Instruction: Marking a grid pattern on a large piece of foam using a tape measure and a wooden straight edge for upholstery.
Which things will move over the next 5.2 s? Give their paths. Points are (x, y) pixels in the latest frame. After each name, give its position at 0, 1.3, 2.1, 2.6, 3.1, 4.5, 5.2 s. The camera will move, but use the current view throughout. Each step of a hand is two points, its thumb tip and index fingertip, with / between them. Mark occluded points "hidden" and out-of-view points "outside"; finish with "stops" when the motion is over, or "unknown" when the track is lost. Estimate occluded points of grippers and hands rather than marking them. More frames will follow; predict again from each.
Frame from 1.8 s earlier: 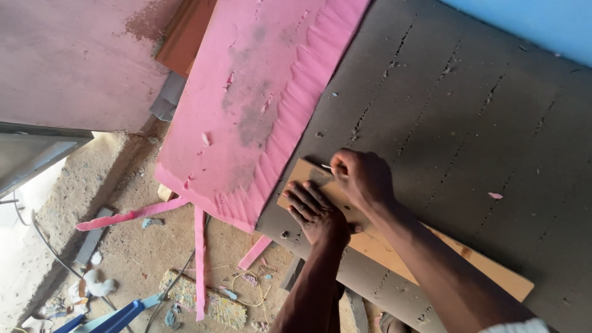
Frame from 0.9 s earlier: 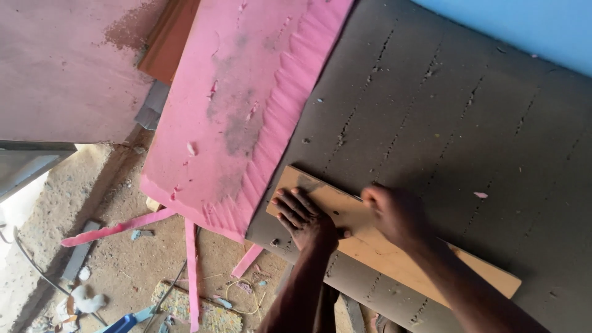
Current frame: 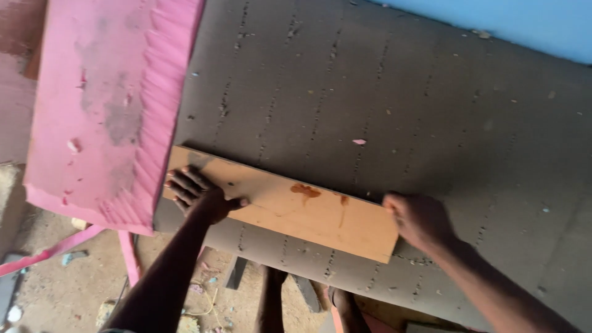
wooden straight-edge board: (282, 203) (349, 250) (479, 280) (499, 250) (503, 272) (492, 271) (495, 267)
thin marking stick: hidden hidden hidden hidden hidden (591, 304) outside
left hand: (249, 201)/(186, 170) (255, 228)/(233, 200) (380, 260)/(359, 223) (388, 227)/(391, 192) (404, 251)/(394, 219) (391, 242)/(381, 225) (389, 239)/(378, 224)
right hand: (395, 213)/(393, 214) (457, 287)/(463, 284) (581, 314)/(579, 316) outside/(591, 287) (589, 301)/outside (588, 302)/(590, 304) outside

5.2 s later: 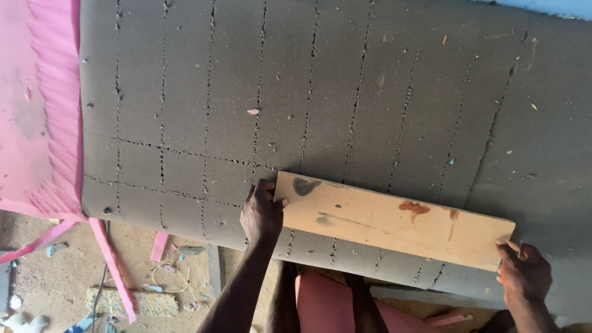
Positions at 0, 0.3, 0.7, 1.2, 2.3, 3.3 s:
wooden straight-edge board: (394, 221) (394, 219) (391, 218) (390, 219) (392, 222) (342, 289)
thin marking stick: (518, 248) (521, 248) (507, 215) hidden (562, 249) (480, 274)
left hand: (285, 202)/(273, 189) (285, 201)/(273, 188) (285, 202)/(272, 188) (284, 198)/(272, 187) (286, 203)/(273, 191) (204, 317)/(198, 282)
right hand: (497, 241)/(505, 244) (501, 238)/(509, 242) (497, 230)/(497, 211) (304, 173)/(307, 180) (549, 251)/(556, 231) (463, 281)/(459, 271)

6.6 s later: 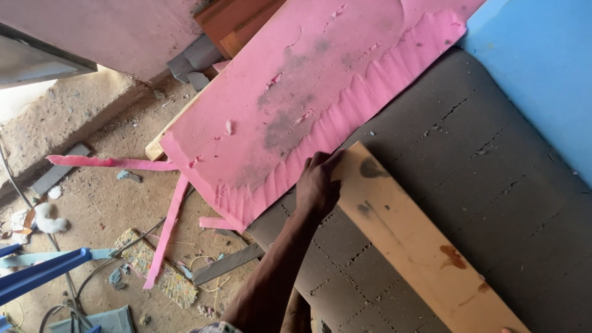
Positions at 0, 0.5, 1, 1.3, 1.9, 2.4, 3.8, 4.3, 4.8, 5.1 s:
wooden straight-edge board: (421, 250) (425, 246) (429, 243) (415, 247) (415, 244) (419, 249) outside outside outside outside
thin marking stick: hidden hidden hidden (444, 234) (430, 219) (420, 208) hidden hidden hidden hidden
left hand: (340, 185)/(343, 152) (341, 183)/(346, 152) (344, 188)/(346, 156) (379, 228)/(349, 175) (387, 223)/(347, 171) (389, 227)/(348, 172) (385, 285)/(404, 281) (441, 316)/(467, 305) (454, 329)/(456, 295) (441, 324)/(453, 297)

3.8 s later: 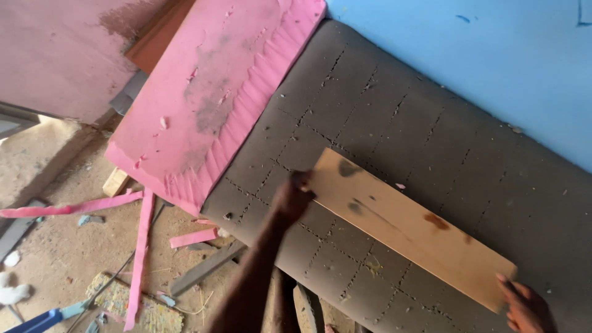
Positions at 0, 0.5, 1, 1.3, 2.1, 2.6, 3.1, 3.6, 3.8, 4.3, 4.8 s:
wooden straight-edge board: (409, 228) (473, 251) (468, 257) (473, 256) (470, 248) (468, 248) (469, 248) (483, 244) (482, 243) (481, 248) (479, 250)
thin marking stick: hidden hidden hidden hidden hidden hidden hidden (419, 182) (398, 175) (457, 214) (517, 254)
left hand: (314, 195)/(326, 186) (370, 212)/(389, 199) (385, 221)/(379, 194) (376, 222)/(379, 197) (374, 221)/(376, 192) (375, 225)/(379, 194) (399, 232)/(376, 191) (407, 230)/(385, 187) (405, 230)/(385, 186) stops
right hand: (500, 273)/(503, 281) (555, 313)/(564, 311) (551, 321)/(554, 322) (556, 323)/(564, 322) (558, 314)/(562, 308) (553, 320)/(560, 310) (566, 319)/(570, 309) (430, 184)/(427, 187) (409, 174)/(407, 177) (563, 278)/(559, 285) (531, 256)/(523, 255)

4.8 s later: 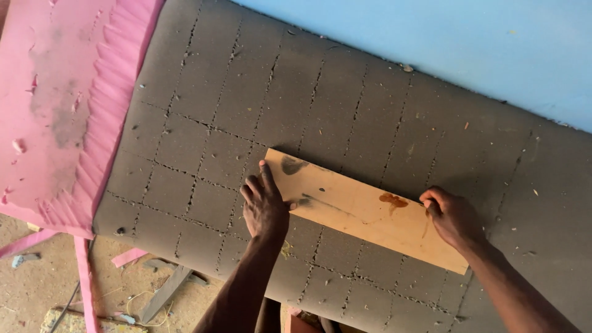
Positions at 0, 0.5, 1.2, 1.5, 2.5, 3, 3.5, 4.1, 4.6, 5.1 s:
wooden straight-edge board: (368, 210) (370, 211) (360, 244) (323, 237) (250, 110) (228, 101) (234, 99) (248, 113) (257, 112) (379, 161)
thin marking stick: (419, 203) (498, 237) hidden hidden (362, 145) (175, 48) (199, 66) (289, 98) (381, 130) (505, 188)
left hand: (294, 208)/(260, 162) (293, 206)/(260, 163) (258, 247)/(246, 206) (207, 233)/(199, 195) (132, 94)/(127, 63) (190, 114)/(137, 72) (189, 114)/(148, 58) (203, 118)/(158, 65) (182, 105)/(138, 77) (296, 144)/(265, 116)
right hand: (430, 202)/(425, 203) (496, 248)/(498, 228) (459, 269)/(478, 286) unknown

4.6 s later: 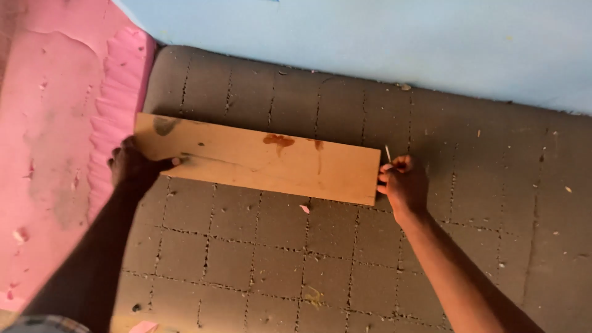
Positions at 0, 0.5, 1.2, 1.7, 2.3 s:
wooden straight-edge board: (257, 158) (393, 187) (400, 185) (406, 184) (401, 187)
thin marking stick: (388, 154) (532, 193) (546, 180) (365, 145) (481, 172)
left hand: (178, 164)/(130, 144) (302, 183)/(266, 161) (312, 193)/(275, 168) (313, 192)/(273, 154) (308, 193)/(275, 146)
right hand: (389, 165)/(388, 165) (524, 205)/(523, 203) (539, 193)/(539, 192) (379, 148)/(377, 147) (497, 174)/(491, 180)

